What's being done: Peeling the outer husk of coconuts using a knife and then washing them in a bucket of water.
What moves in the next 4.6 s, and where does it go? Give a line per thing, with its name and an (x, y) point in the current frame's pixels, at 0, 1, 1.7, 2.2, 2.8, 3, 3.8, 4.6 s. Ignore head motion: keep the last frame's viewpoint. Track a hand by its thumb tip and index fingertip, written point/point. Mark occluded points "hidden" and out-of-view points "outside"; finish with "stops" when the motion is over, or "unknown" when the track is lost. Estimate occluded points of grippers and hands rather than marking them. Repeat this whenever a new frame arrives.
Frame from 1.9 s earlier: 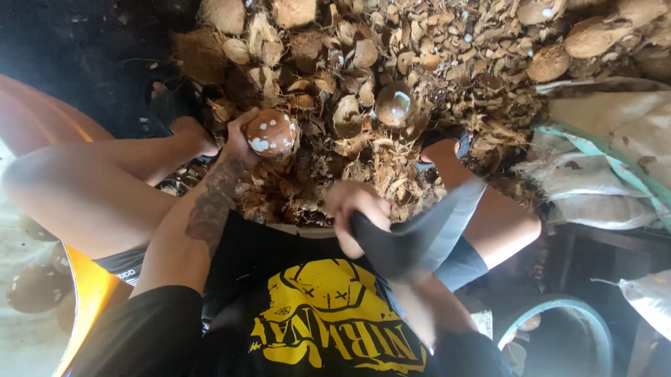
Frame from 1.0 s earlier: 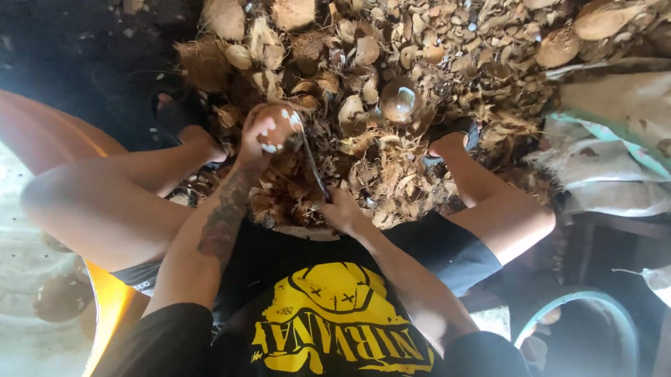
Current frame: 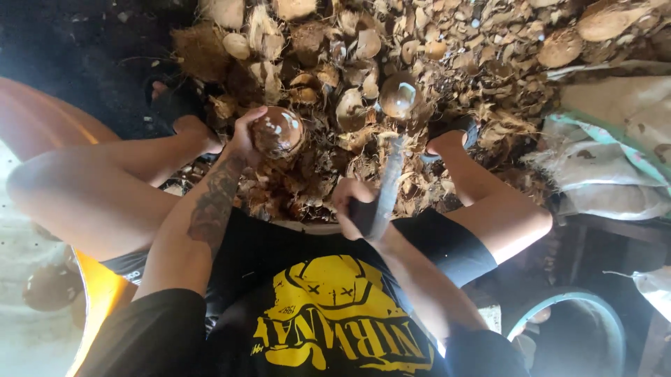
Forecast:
peeled brown coconut with white patches: (278, 132) (280, 125) (282, 120) (277, 117) (284, 124) (287, 123) (292, 130) (291, 137)
large curved knife: (384, 194) (341, 158) (361, 155) (350, 151) (340, 149) (319, 152) (321, 158) (352, 147)
left hand: (262, 103)/(274, 113) (261, 94)/(280, 97) (269, 94)/(282, 103) (272, 91)/(285, 93) (275, 106)/(279, 103) (273, 101)/(278, 101) (279, 102)/(286, 111) (285, 107)/(293, 119)
right hand: (335, 207)/(341, 206) (333, 198)/(334, 199) (335, 185)/(332, 182) (336, 183)/(331, 183) (322, 198)/(320, 202) (317, 194)/(315, 176) (319, 197)/(320, 201) (337, 185)/(331, 185)

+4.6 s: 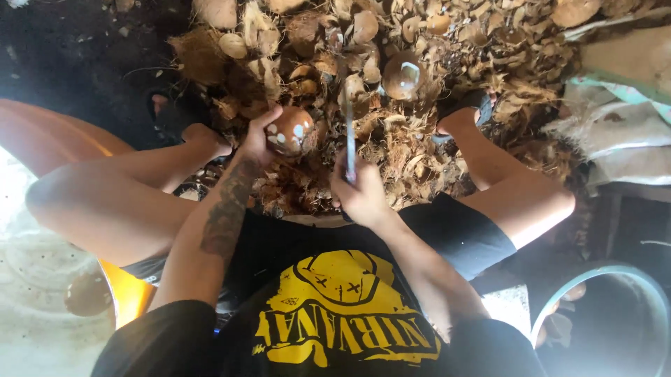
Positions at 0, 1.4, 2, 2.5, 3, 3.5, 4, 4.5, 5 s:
peeled brown coconut with white patches: (290, 131) (285, 122) (291, 128) (288, 127) (107, 66) outside outside outside outside
large curved knife: (349, 136) (399, 183) (374, 178) (351, 123) (267, 114) (16, 371) outside outside outside
left hand: (280, 101)/(291, 113) (270, 92)/(284, 102) (281, 102)/(292, 104) (274, 98)/(290, 105) (29, 76)/(83, 27) outside outside outside outside
right hand: (337, 176)/(331, 177) (344, 176)/(342, 183) (362, 194)/(368, 201) (345, 168)/(342, 168) (275, 201)/(270, 186) outside outside outside (150, 372)/(148, 376)

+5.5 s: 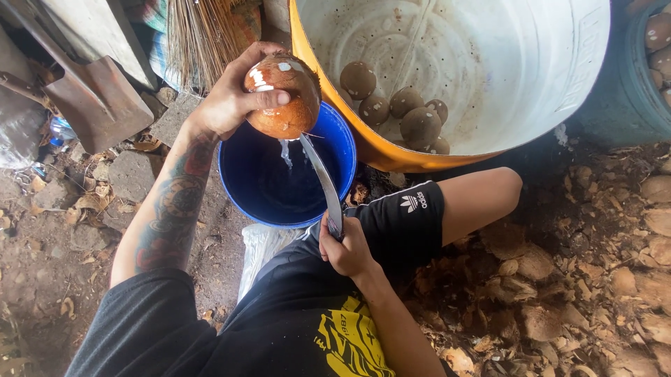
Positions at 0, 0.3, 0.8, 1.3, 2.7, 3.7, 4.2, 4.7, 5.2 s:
peeled brown coconut with white patches: (282, 96) (290, 101) (299, 114) (289, 116) (318, 113) (485, 360) (478, 366) (463, 339) (451, 334)
large curved knife: (326, 186) (331, 192) (335, 205) (332, 205) (357, 204) (433, 341) outside (441, 333) (441, 360)
left hand: (285, 103)/(285, 57) (293, 114)/(296, 56) (302, 132)/(307, 69) (295, 138)/(295, 70) (313, 103)/(329, 85) (507, 356)/(495, 346) (506, 353)/(505, 364) (494, 334)/(474, 336) (484, 332)/(472, 322)
right hand: (323, 236)/(322, 237) (325, 240)/(325, 243) (326, 249)/(329, 253) (325, 250)/(325, 253) (345, 271)/(343, 272) (400, 368)/(412, 372) outside (414, 361)/(420, 359) (413, 358)/(400, 356)

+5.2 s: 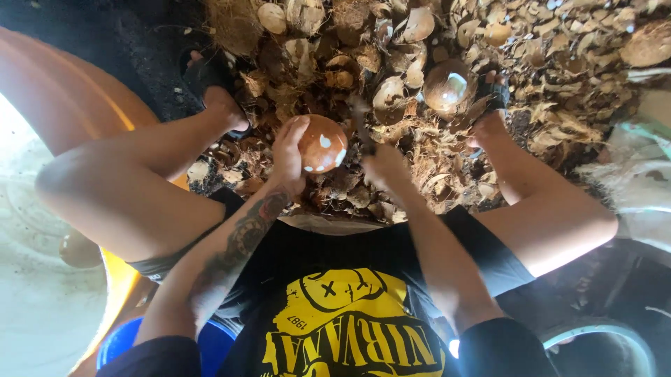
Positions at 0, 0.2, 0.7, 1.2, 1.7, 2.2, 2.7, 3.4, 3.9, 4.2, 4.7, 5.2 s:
peeled brown coconut with white patches: (320, 145) (317, 139) (294, 124) (286, 118) (284, 116) (282, 116) (284, 120) (280, 121) (269, 117) (284, 120) (274, 111) (278, 121)
large curved knife: (365, 131) (378, 118) (350, 139) (350, 160) (325, 153) (418, 237) (426, 181) (325, 157) (423, 186) (329, 153) (330, 154) (320, 155)
left hand: (304, 114)/(306, 115) (281, 107)/(319, 116) (270, 94)/(295, 98) (253, 93)/(287, 90) (266, 86)/(284, 95) (267, 82)/(269, 89) (258, 87)/(290, 97) (257, 93)/(283, 104) (237, 88)/(264, 93) (266, 95)/(283, 90) (237, 88)/(266, 96) (256, 102)/(268, 109)
right hand: (364, 168)/(368, 175) (374, 162)/(380, 160) (347, 179)/(344, 181) (338, 194)/(336, 201) (332, 200)/(332, 198) (345, 215)/(342, 214) (352, 208)/(433, 160) (323, 193)/(321, 203) (351, 227)/(355, 234) (331, 186)/(326, 196) (316, 211)/(322, 210) (328, 198)/(324, 202)

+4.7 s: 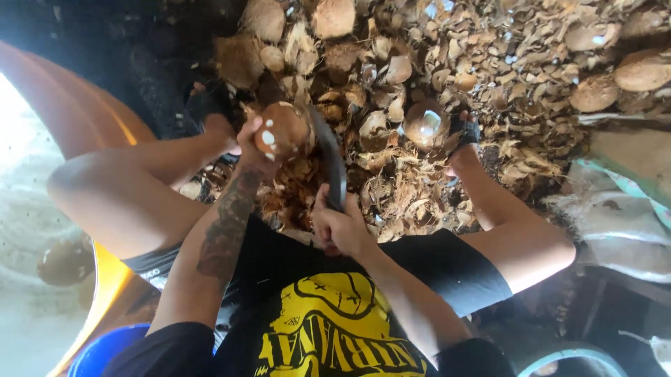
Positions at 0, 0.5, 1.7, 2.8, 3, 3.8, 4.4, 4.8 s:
peeled brown coconut with white patches: (283, 131) (285, 141) (291, 147) (287, 149) (279, 143) (321, 147) (363, 122) (368, 132)
large curved knife: (333, 168) (322, 174) (336, 198) (355, 168) (408, 241) (415, 199) (443, 214) (403, 180)
left hand: (251, 109)/(276, 117) (267, 123)/(276, 130) (274, 117)/(295, 120) (256, 124)/(285, 127) (256, 117)/(282, 123) (308, 120)/(320, 126) (356, 90)/(369, 99) (362, 89)/(378, 99)
right hand: (319, 220)/(325, 219) (328, 214)/(324, 218) (330, 253)/(330, 246) (344, 209)/(342, 211) (349, 232)/(366, 212) (373, 236)/(380, 238) (394, 231)/(439, 221) (381, 206)/(378, 209)

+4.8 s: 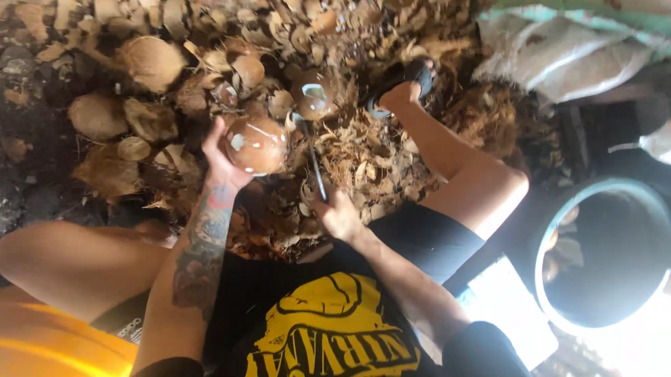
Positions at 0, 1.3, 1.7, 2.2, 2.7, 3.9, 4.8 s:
peeled brown coconut with white patches: (257, 146) (265, 145) (259, 139) (223, 156) (203, 184) (201, 194) (205, 196)
large curved knife: (316, 168) (306, 171) (345, 150) (282, 171) (265, 177) (230, 187) (242, 188)
left hand: (219, 114)/(246, 110) (249, 118)/(261, 120) (234, 116)/(255, 112) (174, 141)/(206, 128) (173, 169)/(193, 170) (173, 176)/(183, 172) (196, 190)/(189, 171)
right hand: (311, 204)/(312, 207) (311, 211)/(311, 213) (321, 203)/(316, 195) (287, 204)/(286, 200) (281, 211)/(274, 198) (249, 209)/(239, 187) (268, 220)/(257, 208)

